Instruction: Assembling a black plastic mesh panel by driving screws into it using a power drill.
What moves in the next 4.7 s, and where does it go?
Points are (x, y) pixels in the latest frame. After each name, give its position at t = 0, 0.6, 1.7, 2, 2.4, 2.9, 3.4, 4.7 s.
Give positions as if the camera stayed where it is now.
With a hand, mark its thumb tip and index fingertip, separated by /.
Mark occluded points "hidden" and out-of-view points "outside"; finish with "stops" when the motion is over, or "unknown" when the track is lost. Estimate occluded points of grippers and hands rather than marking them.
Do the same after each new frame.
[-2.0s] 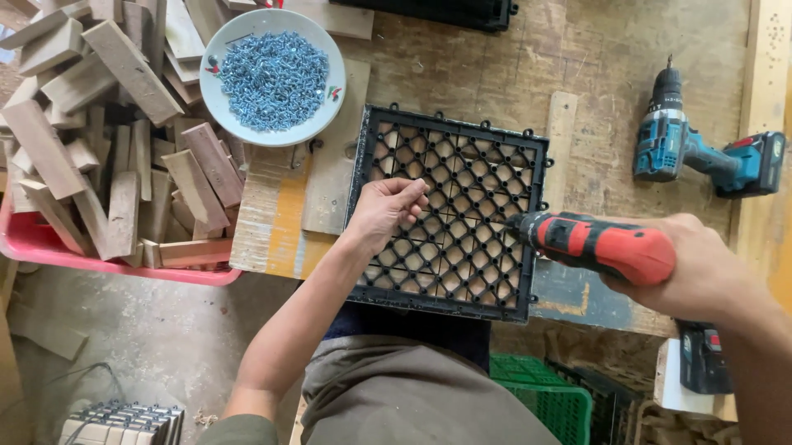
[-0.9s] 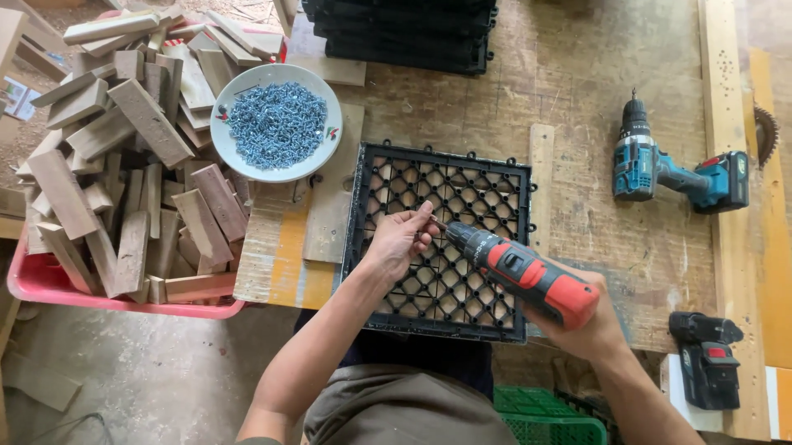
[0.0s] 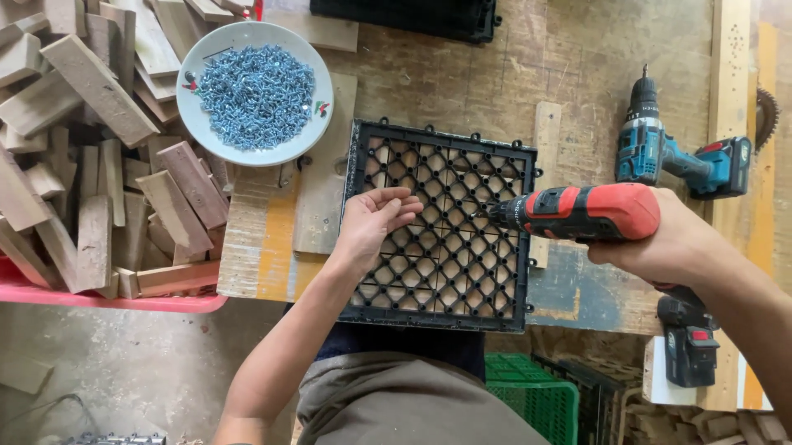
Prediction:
red and black cordless drill: (582, 213) (560, 201) (571, 237) (560, 235) (561, 220) (584, 176) (547, 160) (613, 206)
small metal screw: hidden hidden (445, 194) (441, 190) (444, 175) (460, 171) (460, 163) hidden
left hand: (400, 198)/(411, 194) (420, 186)/(427, 192) (437, 190)/(448, 194) (438, 183)/(447, 188) (438, 168)/(445, 178) (434, 175)/(436, 182) (435, 178)/(437, 183) (472, 160)/(477, 173)
right hand: (597, 256)/(600, 242) (578, 236)/(563, 217) (566, 277)/(572, 263) (552, 272)/(554, 252) (556, 252)/(560, 232) (592, 211)/(606, 202) (567, 184)/(579, 176) (609, 241)/(623, 233)

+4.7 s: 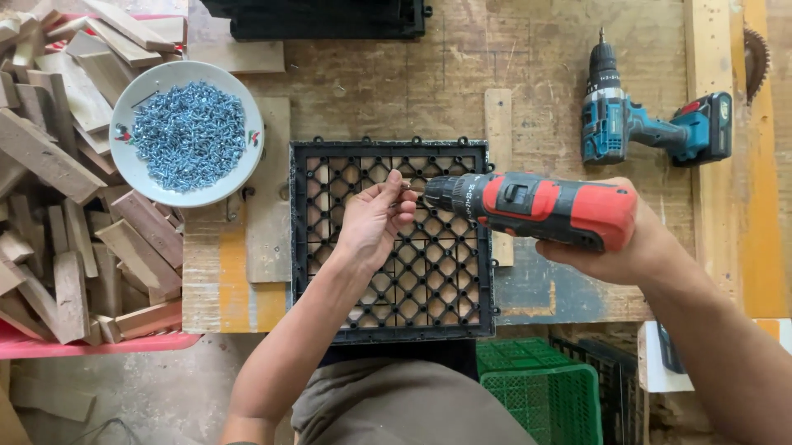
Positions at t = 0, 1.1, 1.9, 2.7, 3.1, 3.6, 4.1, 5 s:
red and black cordless drill: (542, 208) (532, 285) (473, 268) (527, 288) (518, 298) (494, 322) (563, 352) (506, 355)
small metal screw: (406, 187) (399, 256) hidden hidden hidden hidden hidden hidden
small metal screw: hidden hidden hidden (374, 243) (385, 251) (388, 252) (436, 321) hidden
left hand: (399, 174)/(409, 185) (393, 239)/(403, 260) (346, 228)/(352, 234) (362, 238)/(377, 242) (377, 240)/(390, 250) (384, 242)/(393, 253) (397, 274)/(382, 206) (397, 283)/(380, 211)
right hand: (542, 246)/(556, 236) (525, 325)/(527, 298) (493, 303)/(505, 286) (524, 329)/(535, 313) (511, 335)/(520, 316) (502, 346)/(482, 291) (571, 384)/(596, 384) (530, 366)/(500, 327)

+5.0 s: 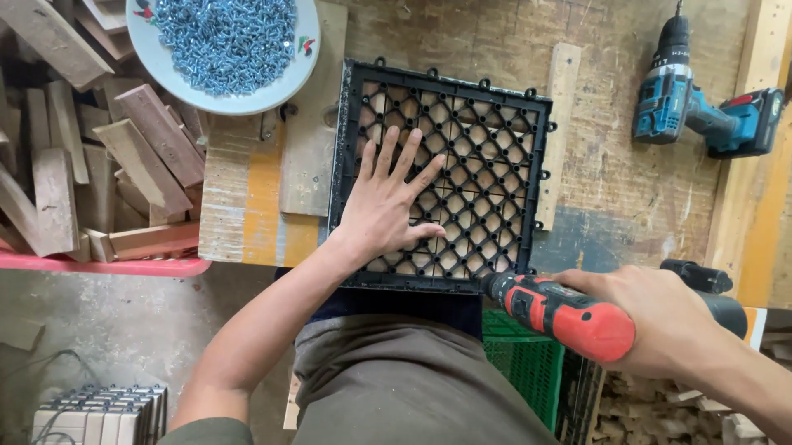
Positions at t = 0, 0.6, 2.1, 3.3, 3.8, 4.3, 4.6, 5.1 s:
red and black cordless drill: (563, 315) (536, 177) (586, 297) (565, 310) (541, 324) (583, 305) (597, 301) (579, 312)
small metal screw: hidden hidden (464, 228) (436, 229) (434, 228) (447, 218) (461, 254) hidden
left hand: (447, 234)/(444, 154) (343, 123)/(322, 86) (459, 222)/(466, 233) (432, 211)/(451, 227) (430, 214)/(445, 229) (446, 245)/(449, 260) (419, 182)/(416, 168) (421, 189)/(413, 186)
right hand: (592, 327)/(556, 288) (530, 208)/(550, 160) (572, 327)/(577, 300) (548, 329)/(547, 307) (548, 323)/(544, 297) (555, 328)/(550, 299) (590, 334)/(602, 318) (594, 342)/(554, 293)

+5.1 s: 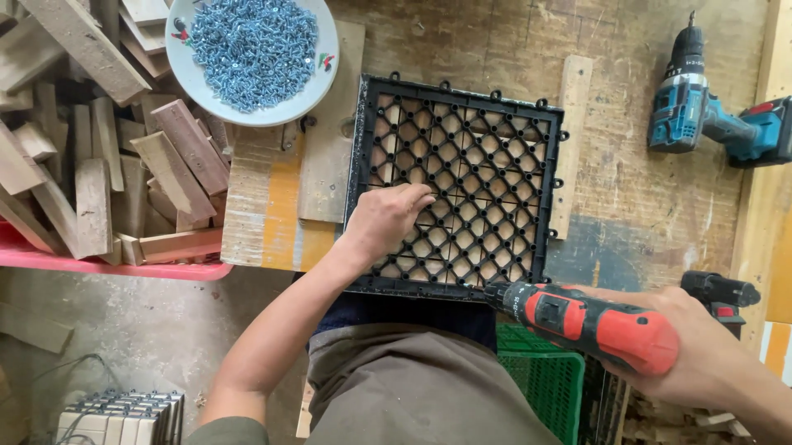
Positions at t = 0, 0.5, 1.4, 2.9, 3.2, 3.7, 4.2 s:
red and black cordless drill: (592, 324) (540, 327) (623, 240) (559, 251) (610, 160) (596, 101) (570, 59)
small metal screw: hidden hidden (495, 160) (456, 174) (471, 124) hidden hidden
left hand: (432, 200)/(424, 197) (435, 200)/(424, 200) (442, 166)/(439, 163) (457, 149)/(466, 162) (483, 157)/(449, 95) (491, 166)/(450, 93) (487, 164)/(447, 95)
right hand: (607, 354)/(565, 304) (560, 339)/(535, 290) (599, 266)/(608, 252) (554, 272)/(560, 222) (610, 198)/(628, 190) (608, 142)/(621, 129) (589, 99)/(582, 80)

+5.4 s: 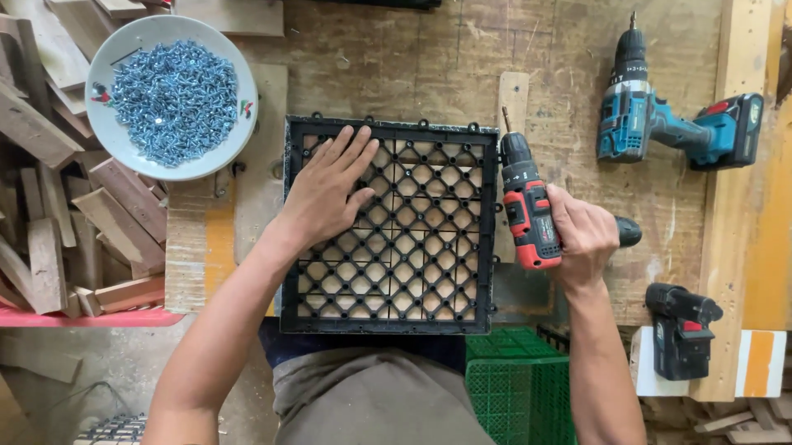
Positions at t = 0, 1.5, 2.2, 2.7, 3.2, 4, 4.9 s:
red and black cordless drill: (530, 210) (523, 207) (522, 209) (542, 218) (504, 226) (414, 188) (350, 176)
small metal screw: hidden hidden hidden hidden hidden (174, 100) (242, 124)
left hand: (372, 189)/(377, 144) (344, 164)/(358, 132) (315, 158)/(325, 131) (223, 125)/(202, 108) (173, 80)/(176, 90) (174, 101)/(179, 85) (234, 117)/(240, 102)
right hand: (552, 214)/(549, 187) (534, 211)/(546, 187) (544, 201)/(545, 189) (525, 216)/(549, 198) (487, 237)/(505, 210) (404, 229)/(421, 212) (347, 212)/(365, 210)

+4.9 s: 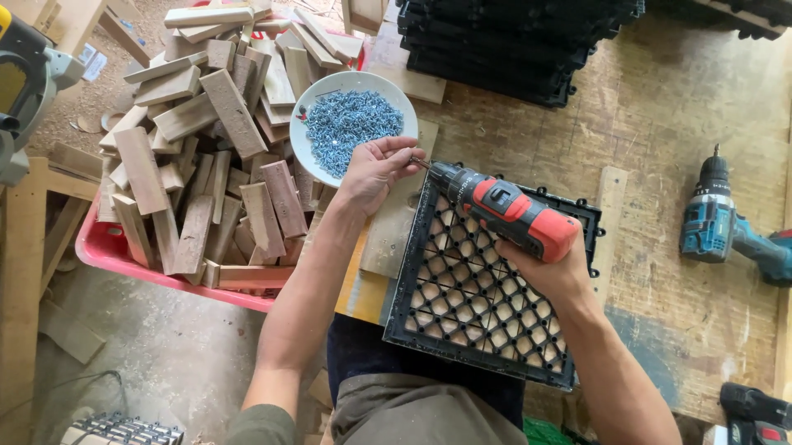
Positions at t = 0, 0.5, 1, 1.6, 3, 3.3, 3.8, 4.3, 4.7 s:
red and black cordless drill: (510, 213) (512, 215) (506, 216) (613, 211) (609, 183) (603, 168) (591, 159) (582, 164) (564, 178)
small metal screw: (412, 158) (417, 165) (417, 166) (470, 180) hidden hidden hidden hidden hidden
left hand: (412, 151)/(415, 142) (414, 153)/(415, 150) (417, 153)/(418, 155) (359, 147)/(372, 144) (515, 200)/(516, 192) (513, 200)/(513, 196) (508, 211)/(514, 171) (492, 212)/(491, 172) (480, 186)/(482, 146)
right hand: (499, 240)/(516, 242) (503, 246)/(519, 246) (499, 243)/(515, 241) (596, 244)/(591, 216) (618, 223)/(632, 208) (619, 208)/(629, 198) (611, 193)/(603, 183) (598, 207)/(594, 190) (586, 209)/(582, 182)

